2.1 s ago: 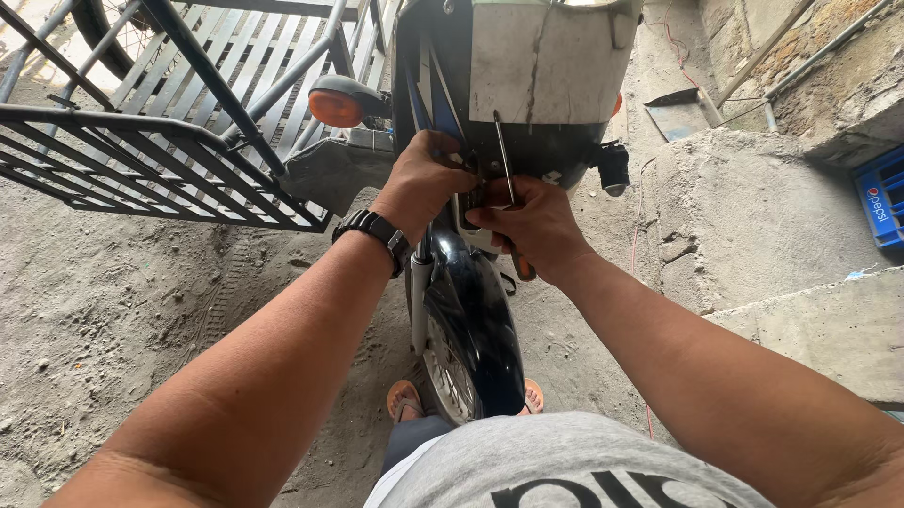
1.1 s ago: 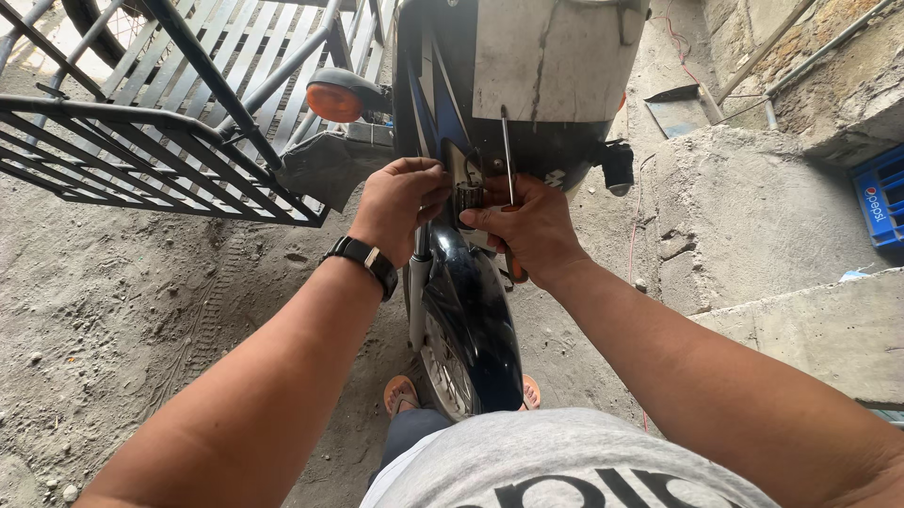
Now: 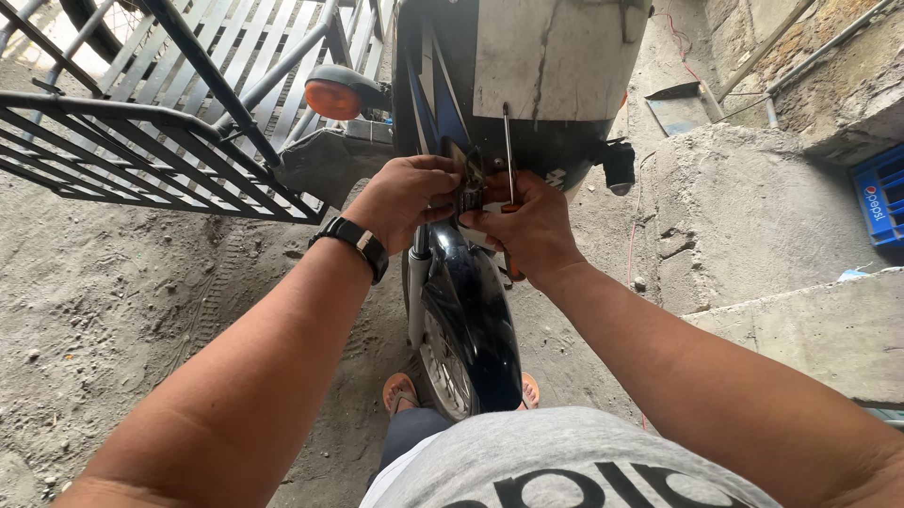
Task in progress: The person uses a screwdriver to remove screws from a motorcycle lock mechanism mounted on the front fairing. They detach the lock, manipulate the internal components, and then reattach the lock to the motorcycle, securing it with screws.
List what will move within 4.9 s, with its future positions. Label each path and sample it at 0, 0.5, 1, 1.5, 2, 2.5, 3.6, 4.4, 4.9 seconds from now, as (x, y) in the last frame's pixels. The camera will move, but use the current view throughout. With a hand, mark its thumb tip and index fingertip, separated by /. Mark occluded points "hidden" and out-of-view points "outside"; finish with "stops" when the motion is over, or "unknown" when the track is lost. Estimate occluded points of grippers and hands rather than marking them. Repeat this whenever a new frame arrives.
left hand: (457, 174)/(468, 170) (448, 158)/(460, 160) (448, 153)/(463, 158) (466, 167)/(458, 166) (449, 161)/(457, 168) (454, 160)/(462, 167) (444, 156)/(458, 165) (446, 158)/(461, 163) (456, 161)/(449, 166)

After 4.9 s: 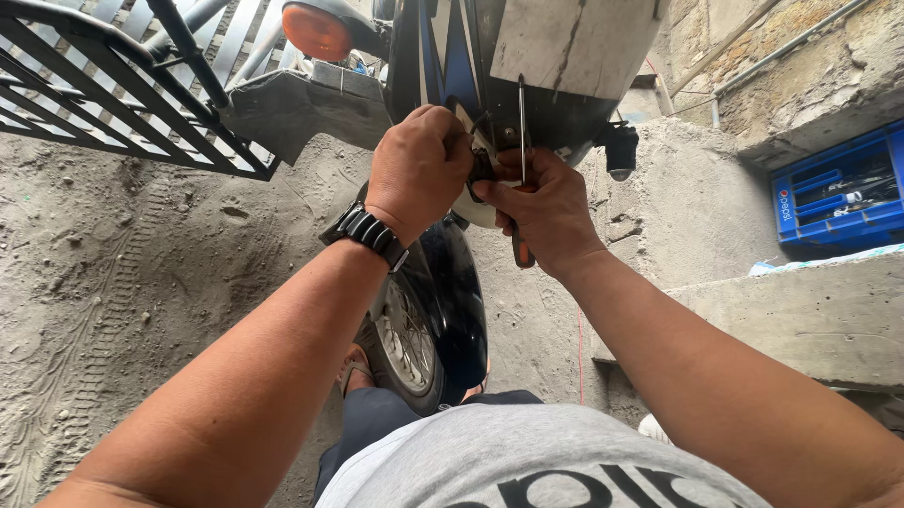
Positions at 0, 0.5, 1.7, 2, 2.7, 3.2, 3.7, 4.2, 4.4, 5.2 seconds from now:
screwdriver with black and orange handle: (524, 178) (523, 177) (560, 243) (576, 251) (623, 182) (608, 163) (619, 147) stops
small black cylindrical lamp-like unit: (480, 168) (479, 171) (459, 155) (443, 173) (433, 161) stops
small black cylindrical lamp-like unit: (620, 151) (620, 151) (620, 151) (620, 151) (620, 151) (603, 153) (604, 151) (590, 150) (583, 153) (605, 153)
left hand: (461, 136)/(452, 140) (397, 157)/(397, 175) (464, 176)/(436, 136) (452, 163)/(428, 142) (544, 218)/(531, 225) (573, 160)/(548, 148) (563, 143)/(565, 151) (552, 135)/(573, 145) (550, 134)/(562, 150) (590, 146)/(593, 139)
right hand: (479, 185)/(494, 166) (481, 187)/(493, 167) (537, 248)/(538, 245) (553, 250)/(552, 249) (603, 162)/(592, 157) (595, 142)/(579, 149) (600, 129)/(590, 143) (594, 137)/(585, 141) (596, 140)/(588, 139) (594, 157)/(593, 138)

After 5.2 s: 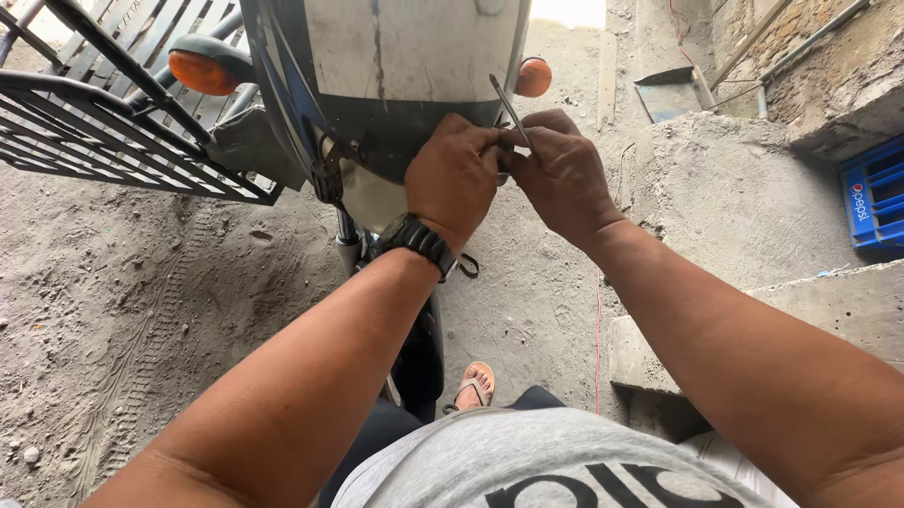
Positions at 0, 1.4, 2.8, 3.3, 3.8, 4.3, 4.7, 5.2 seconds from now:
screwdriver with black and orange handle: (531, 150) (525, 210) (608, 198) (581, 184) (592, 254) (587, 270) (584, 283) (579, 297)
thin black rubber strap: hidden (490, 193) (569, 172) (544, 192) (547, 233) hidden hidden hidden
left hand: (495, 146)/(503, 138) (451, 187)/(470, 200) (495, 150)/(497, 153) (515, 170)/(525, 187) (533, 202)/(542, 204) (510, 171)/(504, 170) (503, 141)/(497, 156) (516, 152)/(514, 167)
right hand: (503, 157)/(498, 137) (493, 200)/(492, 201) (577, 197)/(577, 191) (548, 191)/(546, 185) (559, 255)/(557, 250) (823, 487)/(835, 488) (846, 457)/(860, 469) (586, 241)/(576, 251)

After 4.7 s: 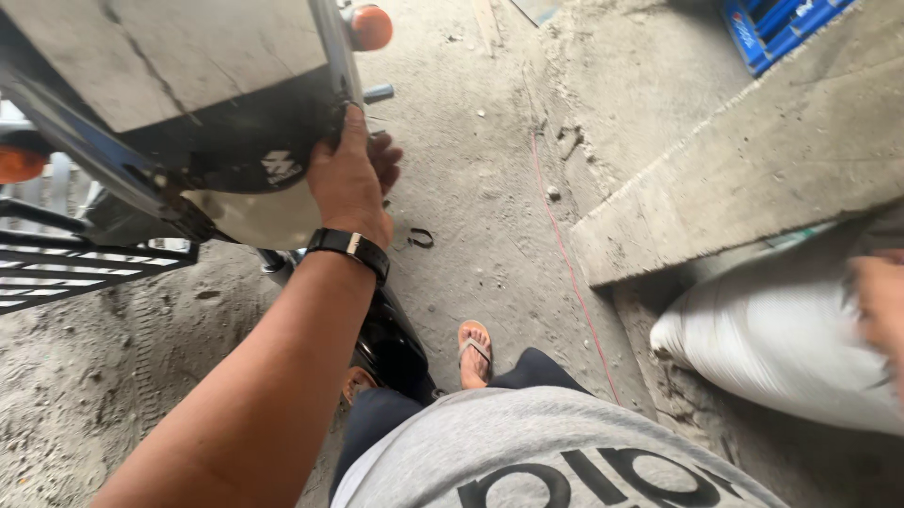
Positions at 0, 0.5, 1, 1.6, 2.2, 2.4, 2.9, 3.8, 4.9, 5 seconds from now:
screwdriver with black and orange handle: (505, 215) (509, 230) (432, 128) (452, 130) (461, 139) (458, 133) (461, 126) (458, 110) stops
small black cylindrical lamp-like unit: (353, 130) (373, 132) (363, 119) (407, 99) (413, 105) (412, 112) (408, 113) (405, 112) stops
left hand: (355, 109)/(363, 126) (374, 115)/(385, 131) (390, 130)/(384, 132) (380, 142)/(385, 142) (389, 110)/(405, 121) (383, 108)/(402, 113) (385, 117)/(399, 121) (388, 116)/(395, 116) (384, 120)/(386, 125) (384, 122)/(386, 127)
right hand: (815, 261)/(831, 266) (490, 172)/(488, 186) (383, 115)/(381, 120) (427, 85)/(409, 105) (433, 99)/(422, 112) (431, 100)/(423, 118) (425, 99)/(416, 111) (413, 130)/(411, 100) (415, 98)/(410, 107) (417, 95)/(411, 110)

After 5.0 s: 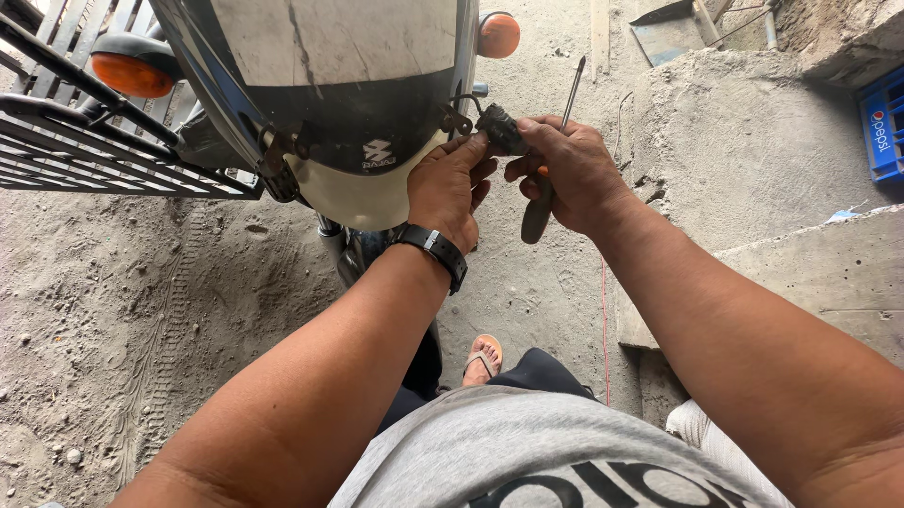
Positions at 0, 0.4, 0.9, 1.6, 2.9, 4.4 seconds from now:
screwdriver with black and orange handle: (557, 150) (557, 155) (558, 156) (557, 156) (555, 223) (517, 168)
small black cylindrical lamp-like unit: (501, 130) (507, 133) (508, 133) (506, 130) (481, 133) (481, 133)
left hand: (481, 136)/(481, 141) (483, 140)/(481, 141) (484, 147)/(483, 144) (502, 139)/(500, 140) (415, 107)/(457, 129) (420, 99)/(442, 136)
right hand: (525, 122)/(511, 132) (533, 120)/(514, 135) (536, 120)/(515, 139) (520, 127)/(515, 132) (550, 233)/(552, 162) (530, 160)/(515, 185)

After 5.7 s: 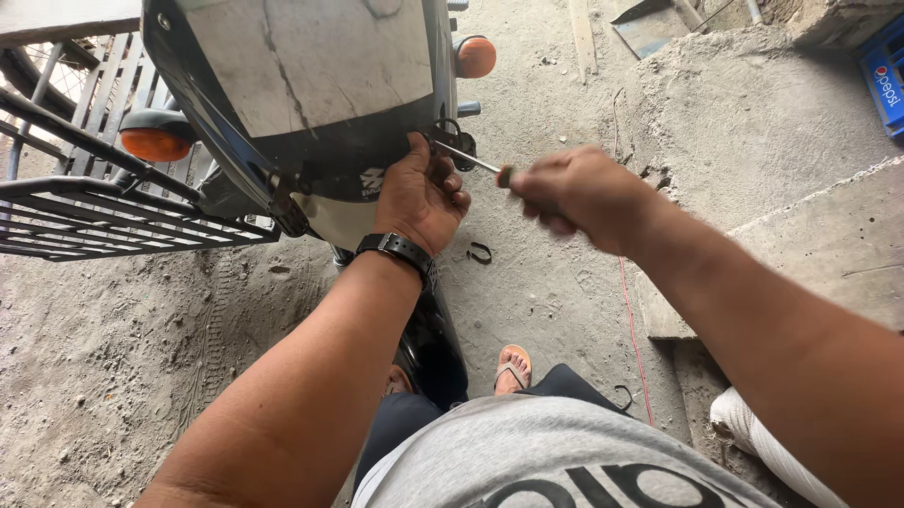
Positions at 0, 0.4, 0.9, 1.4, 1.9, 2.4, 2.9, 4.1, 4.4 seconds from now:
screwdriver with black and orange handle: (506, 175) (511, 167) (513, 164) (513, 157) stops
left hand: (413, 126)/(433, 152) (415, 127)/(436, 151) (418, 128)/(444, 144) (418, 128)/(453, 143) stops
right hand: (516, 197)/(514, 206) (539, 154)/(519, 185) (533, 164)/(531, 185) (532, 165)/(538, 166) (517, 178)/(524, 160) (524, 182)/(528, 159) (522, 167)/(534, 181) (528, 182)/(540, 168) (532, 173)/(538, 169)

